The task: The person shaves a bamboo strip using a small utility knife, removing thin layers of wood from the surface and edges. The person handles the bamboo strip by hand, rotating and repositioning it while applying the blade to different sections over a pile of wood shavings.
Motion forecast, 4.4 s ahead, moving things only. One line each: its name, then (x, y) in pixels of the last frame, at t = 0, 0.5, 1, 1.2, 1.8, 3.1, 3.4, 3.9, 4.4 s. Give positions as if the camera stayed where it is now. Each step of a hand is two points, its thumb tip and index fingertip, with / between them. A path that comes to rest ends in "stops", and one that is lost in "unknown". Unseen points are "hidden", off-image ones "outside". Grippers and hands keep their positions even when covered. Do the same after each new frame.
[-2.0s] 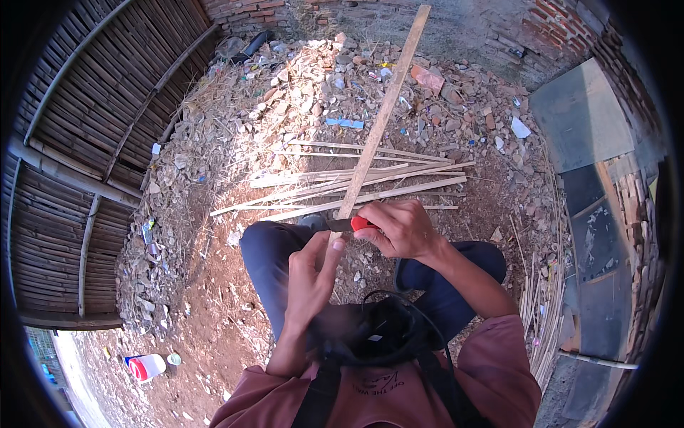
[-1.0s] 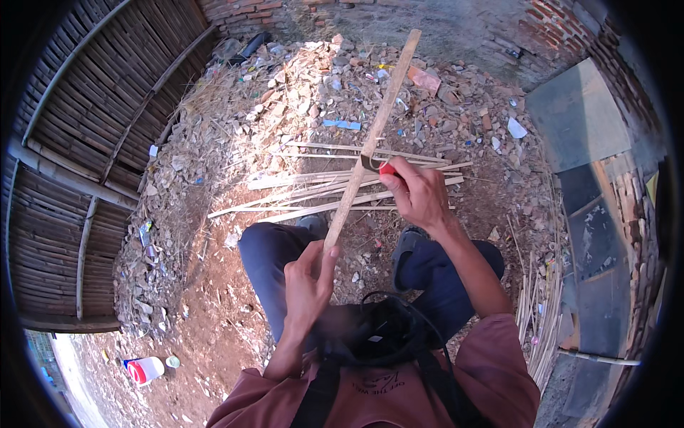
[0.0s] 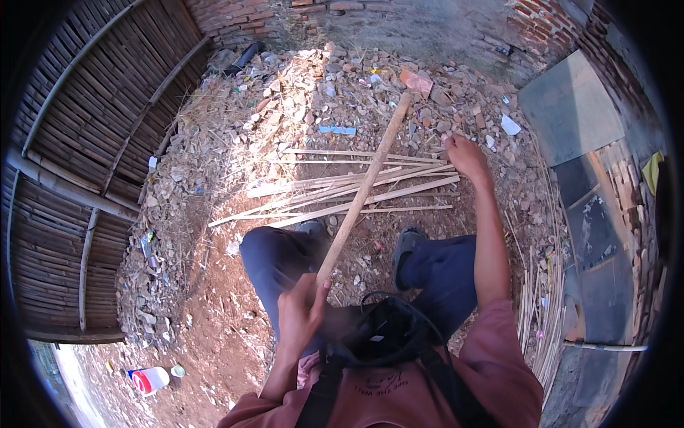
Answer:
long flat bamboo strip: (362, 194) (366, 161) (358, 147) (357, 147) (353, 152) (344, 158) (361, 183) (334, 194) (370, 160)
red utility knife: (448, 143) (419, 156) (362, 216) (359, 219) (356, 220) (358, 196) (409, 121) (449, 97) (412, 137)
left hand: (327, 280)/(321, 282) (341, 247)/(337, 248) (340, 238)/(341, 241) (341, 237)/(338, 236) (337, 238)/(329, 239) (326, 253)/(320, 252) (329, 283)/(326, 287) (311, 280)/(307, 286) (329, 251)/(339, 263)
right hand: (441, 137)/(448, 146) (419, 156)/(426, 159) (354, 227)/(362, 213) (351, 231)/(361, 216) (348, 229)/(361, 218) (350, 205)/(364, 194) (404, 121)/(412, 123) (442, 93)/(449, 93) (389, 128)/(375, 123)

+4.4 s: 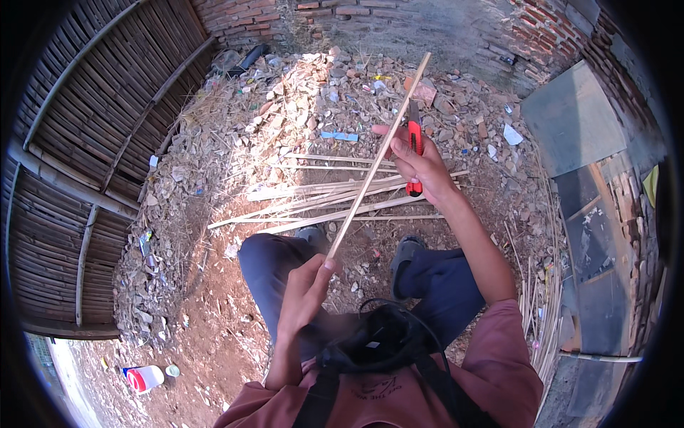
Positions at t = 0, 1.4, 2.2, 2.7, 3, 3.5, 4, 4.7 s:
long flat bamboo strip: (373, 171) (378, 185) (371, 173) (341, 146) (345, 149) (343, 152) (336, 151) (336, 151)
red utility knife: (416, 149) (424, 153) (418, 140) (350, 229) stops
left hand: (329, 260)/(338, 272) (341, 267)/(350, 263) (338, 258)/(333, 248) (344, 253)/(322, 232) (342, 247)/(324, 234) (343, 242)/(320, 260) (346, 244)/(331, 238) (343, 237)/(331, 242)
right hand: (393, 140)/(378, 133) (398, 153)/(386, 137) (402, 147)/(396, 141) (340, 243)/(350, 224) (338, 247)/(348, 228) (338, 243)/(351, 229) stops

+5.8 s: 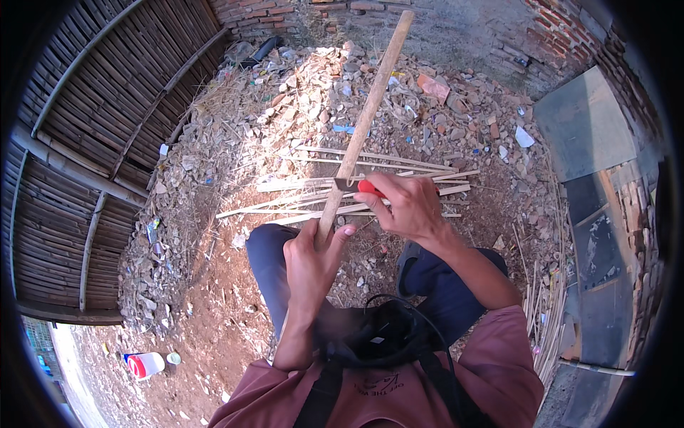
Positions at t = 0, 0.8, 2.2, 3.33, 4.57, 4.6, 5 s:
long flat bamboo strip: (355, 149) (348, 140) (353, 140) (349, 139) (367, 179) (368, 179) (358, 195)
red utility knife: (371, 187) (360, 219) (359, 207) (356, 204) (415, 129) (419, 127) (469, 161)
left hand: (354, 228)/(329, 245) (359, 241)/(339, 237) (353, 222)/(331, 239) (342, 221)/(323, 244) (343, 264)/(324, 283) (343, 265)/(324, 284) (326, 276)/(315, 293)
right hand: (368, 182)/(379, 177) (349, 231)/(359, 215) (350, 218)/(358, 211) (346, 216)/(357, 204) (408, 126)/(411, 122) (412, 122)/(415, 118) (452, 159)/(462, 163)

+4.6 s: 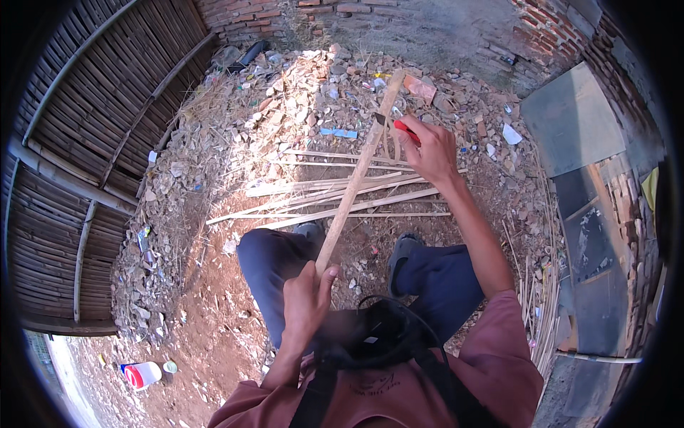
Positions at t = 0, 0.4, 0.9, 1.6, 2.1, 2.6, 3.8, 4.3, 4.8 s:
long flat bamboo strip: (356, 181) (347, 197) (346, 166) (377, 174) (366, 201) (362, 204) (372, 188) (400, 193) (393, 174)
red utility knife: (405, 128) (455, 160) (434, 143) (406, 161) (405, 161) (403, 158) (411, 148) (448, 137) (443, 140)
left hand: (334, 267)/(316, 287) (318, 279)/(307, 296) (317, 248)/(313, 274) (330, 248)/(343, 283) (259, 223)/(251, 210) (236, 273)/(227, 257) (442, 284)/(415, 299) (377, 218)/(393, 236) (365, 198)/(383, 215)
right hand: (398, 123)/(401, 119) (438, 159)/(449, 162) (422, 126)/(407, 130) (376, 165)/(375, 159) (372, 157)/(378, 168) (371, 156)/(374, 161) (382, 143)/(380, 148) (441, 125)/(418, 121) (417, 134)/(415, 125)

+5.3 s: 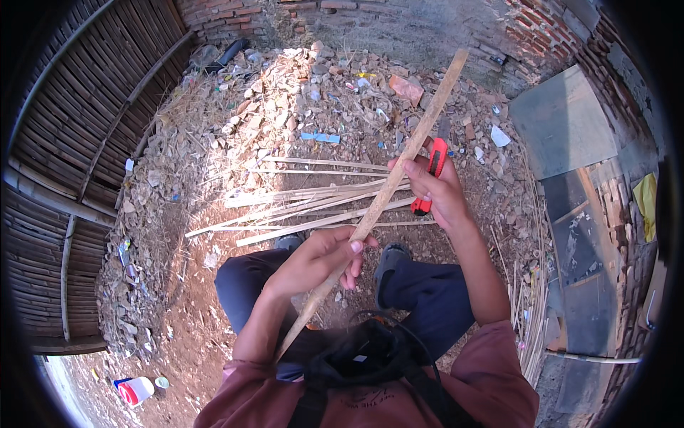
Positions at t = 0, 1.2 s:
long flat bamboo strip: (382, 200) (345, 179)
red utility knife: (433, 168) (357, 219)
left hand: (360, 243)/(373, 245) (359, 236)/(347, 221)
right hand: (406, 160)/(406, 143) (348, 232)/(354, 214)

